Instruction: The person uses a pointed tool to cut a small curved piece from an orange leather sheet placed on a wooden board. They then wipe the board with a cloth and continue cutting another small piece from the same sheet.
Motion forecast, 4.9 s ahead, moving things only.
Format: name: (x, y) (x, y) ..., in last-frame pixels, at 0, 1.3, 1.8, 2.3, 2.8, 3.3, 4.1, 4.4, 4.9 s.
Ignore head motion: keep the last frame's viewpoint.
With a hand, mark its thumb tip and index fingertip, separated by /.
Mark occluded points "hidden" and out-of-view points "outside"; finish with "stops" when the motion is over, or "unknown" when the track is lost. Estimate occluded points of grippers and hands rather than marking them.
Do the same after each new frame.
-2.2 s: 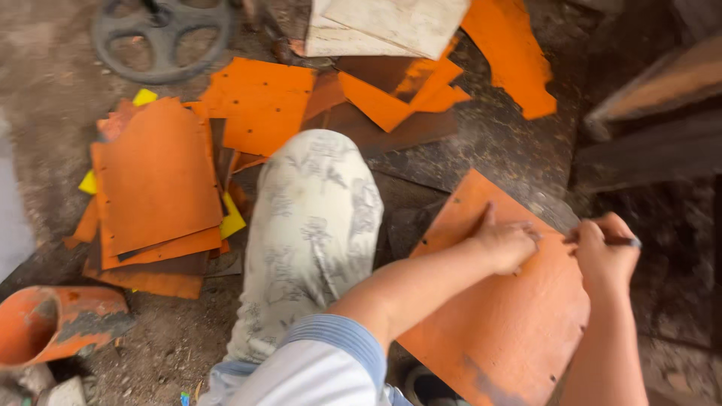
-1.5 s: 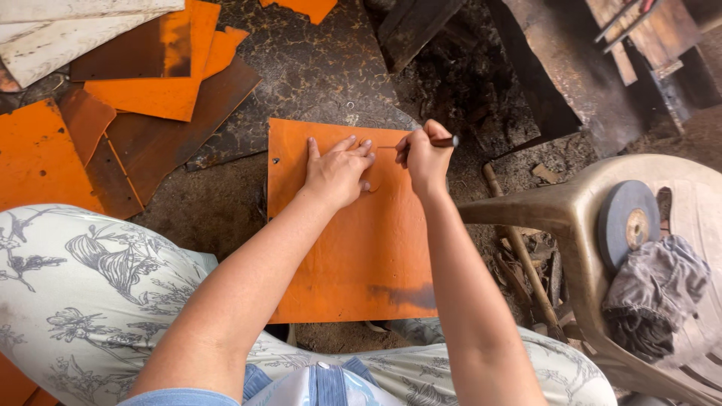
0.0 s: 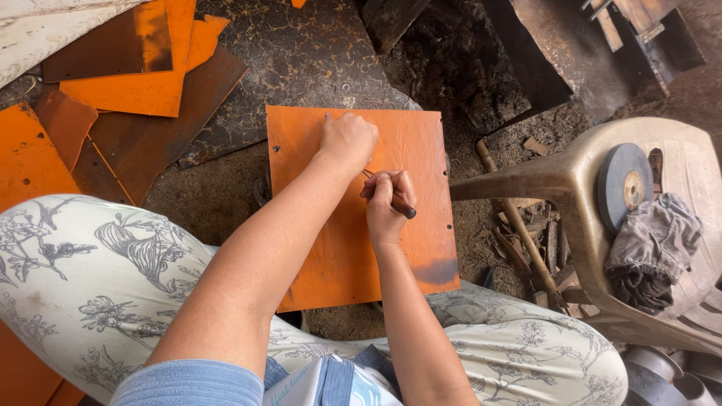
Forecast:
pointed awl with dark wooden handle: (388, 197) (391, 126) (381, 114) (361, 98) (368, 97) (359, 73) (382, 57) (491, 31) (403, 132)
small curved orange template: (370, 158) (376, 139) (372, 136) (371, 141) (371, 136) (371, 129) (371, 129) (374, 134) (378, 151)
left hand: (363, 157)/(360, 142) (393, 175)/(389, 149) (390, 175)/(386, 152) (380, 174)/(385, 153) (383, 175)/(382, 169) (380, 176)/(383, 171) (381, 173)/(382, 165) (382, 166)/(383, 159) (283, 180)/(249, 168)
right hand: (382, 175)/(378, 184) (372, 113)/(388, 126) (365, 109)/(373, 118) (348, 99)/(366, 101) (355, 90)/(373, 97) (346, 61)/(366, 73) (369, 50)/(385, 66) outside/(485, 14) (377, 142)/(398, 132)

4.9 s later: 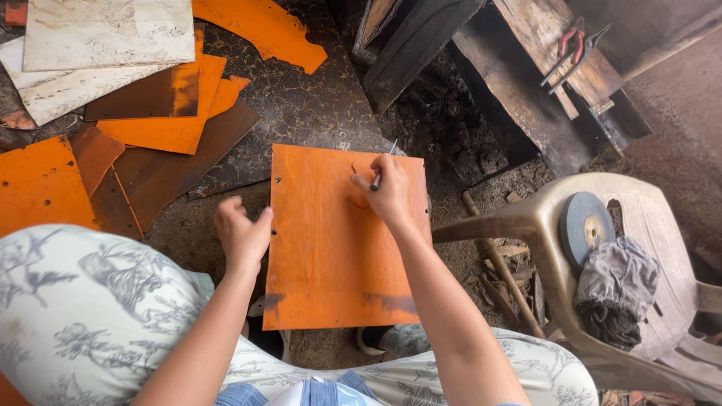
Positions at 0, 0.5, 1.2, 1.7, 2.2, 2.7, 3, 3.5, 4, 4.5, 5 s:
pointed awl with dark wooden handle: (382, 169) (417, 170) (510, 214) (541, 221) (531, 228) (530, 236) (475, 211) (417, 171) (406, 163) (406, 157) (408, 167)
small curved orange template: (360, 186) (396, 179) (393, 191) (392, 181) (382, 183) (376, 184) stops
square orange sheet with edge holes and dark stain: (347, 235) (336, 232) stops
left hand: (269, 210)/(238, 199) (269, 237)/(260, 228) (376, 199)/(404, 192) (384, 205)/(396, 176) (381, 207)/(384, 176) (361, 188)/(358, 156) (367, 201)/(369, 171) (365, 201)/(368, 171) (365, 210)/(365, 172) (365, 208)/(364, 189) (363, 206)/(368, 181)
right hand: (359, 178)/(378, 170) (400, 184)/(410, 176) (495, 209)/(491, 211) (522, 218)/(518, 216) (510, 226)/(506, 223) (518, 222)/(523, 223) (470, 199)/(471, 202) (415, 160)/(418, 171) (403, 150)/(410, 165) (397, 159)/(404, 158) (403, 182)/(402, 165)

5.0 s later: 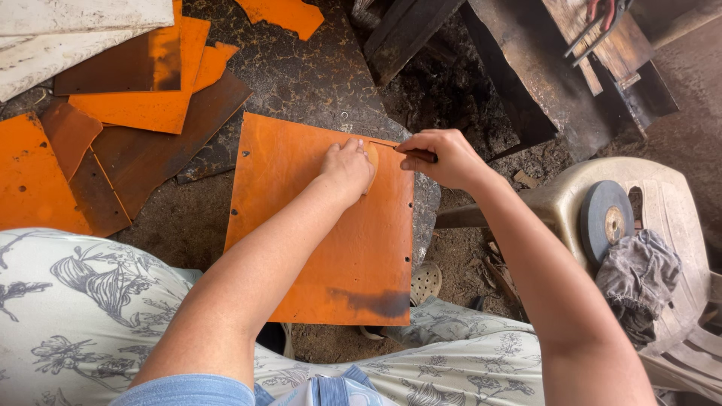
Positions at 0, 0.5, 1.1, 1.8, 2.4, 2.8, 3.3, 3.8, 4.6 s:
pointed awl with dark wooden handle: (406, 150) (406, 157) (400, 139) (402, 203) (389, 213) (385, 208) (389, 208) (465, 165) (384, 106)
small curved orange template: (370, 165) (373, 164) (373, 164) (377, 164) (377, 171) (376, 172) (374, 176) (374, 154) (369, 141)
left hand: (358, 191)/(363, 163) (362, 192)/(367, 163) (364, 187)/(363, 153) (368, 190)/(370, 155) (366, 182)/(368, 159) (363, 183)/(368, 161) (361, 183)/(366, 162) (386, 169)/(385, 159) (380, 179)/(381, 168)
right hand: (400, 167)/(399, 147) (420, 165)/(404, 151) (410, 146)/(403, 147) (408, 212)/(404, 210) (397, 225)/(389, 216) (389, 216)/(378, 206) (398, 214)/(390, 213) (463, 182)/(469, 161) (377, 93)/(387, 106)

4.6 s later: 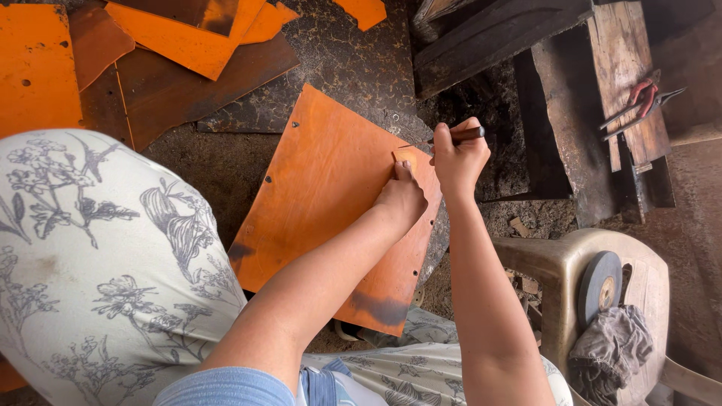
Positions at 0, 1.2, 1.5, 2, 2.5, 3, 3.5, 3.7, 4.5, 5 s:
pointed awl with dark wooden handle: (446, 139) (446, 138) (525, 160) (478, 263) (431, 227) (432, 211) (420, 234) (422, 240) (568, 281) (641, 305)
small curved orange template: (405, 161) (400, 164) (396, 173) (403, 199) (407, 193) (399, 196) (404, 193) (402, 194) (409, 191) (463, 180)
left hand: (404, 202)/(406, 191) (394, 197)/(397, 186) (396, 203)/(394, 194) (406, 185)/(411, 187) (417, 171)/(420, 172) (413, 169)/(420, 168) (415, 168)/(421, 170) (417, 166)/(422, 168) (411, 191)/(417, 147) (463, 185)/(462, 180)
right hand: (443, 123)/(449, 140) (442, 125)/(450, 139) (526, 134)/(526, 144) (477, 237)/(474, 240) (425, 207)/(428, 209) (426, 192)/(434, 211) (418, 218)/(420, 237) (419, 223)/(419, 240) (573, 271)/(569, 271) (647, 293)/(642, 291)

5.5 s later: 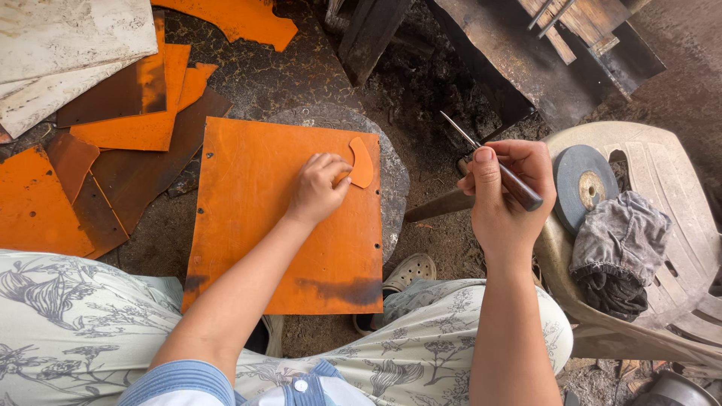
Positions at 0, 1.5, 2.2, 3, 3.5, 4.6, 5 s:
pointed awl with dark wooden handle: (494, 162) (470, 164) (387, 139) (383, 140) (383, 136) (377, 134) (382, 143)
left hand: (348, 178)/(348, 170) (338, 168)/(341, 143) (349, 184)/(355, 163) stops
right hand: (484, 149)/(490, 152) (474, 150)/(470, 153) (382, 126)/(384, 138) (382, 122)/(383, 135) (382, 125)/(383, 137) (377, 123)/(380, 134) (381, 135)/(387, 146)

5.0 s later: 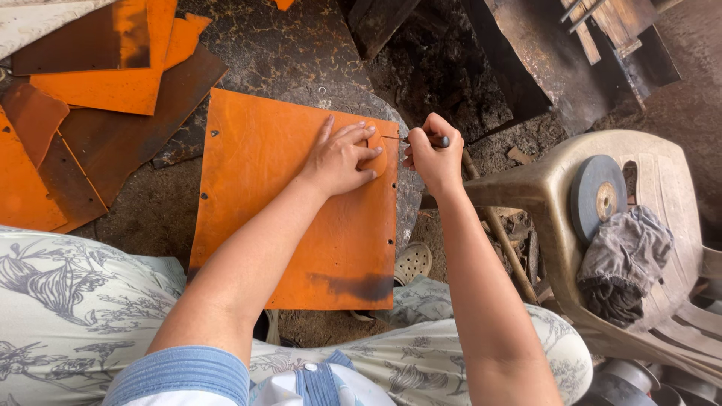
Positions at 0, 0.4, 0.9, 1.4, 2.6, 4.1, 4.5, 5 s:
pointed awl with dark wooden handle: (415, 140) (421, 182) (405, 207) (389, 194) (423, 124) (398, 90) (396, 98) (495, 120)
small curved orange template: (377, 153) (376, 152) (376, 156) (375, 155) (384, 138) stops
left hand: (374, 175)/(377, 154) (374, 175)/(378, 153) (373, 168)/(376, 160) (365, 164)/(376, 159) (399, 170)/(391, 149) (396, 176)/(391, 156) (394, 177)/(392, 168) (391, 178)/(389, 172)
right hand: (415, 131)/(421, 144) (422, 173)/(424, 186) (409, 199)/(410, 212) (389, 184)/(390, 197) (416, 105)/(426, 124) (386, 72)/(406, 89) (387, 81)/(406, 95) (496, 89)/(496, 106)

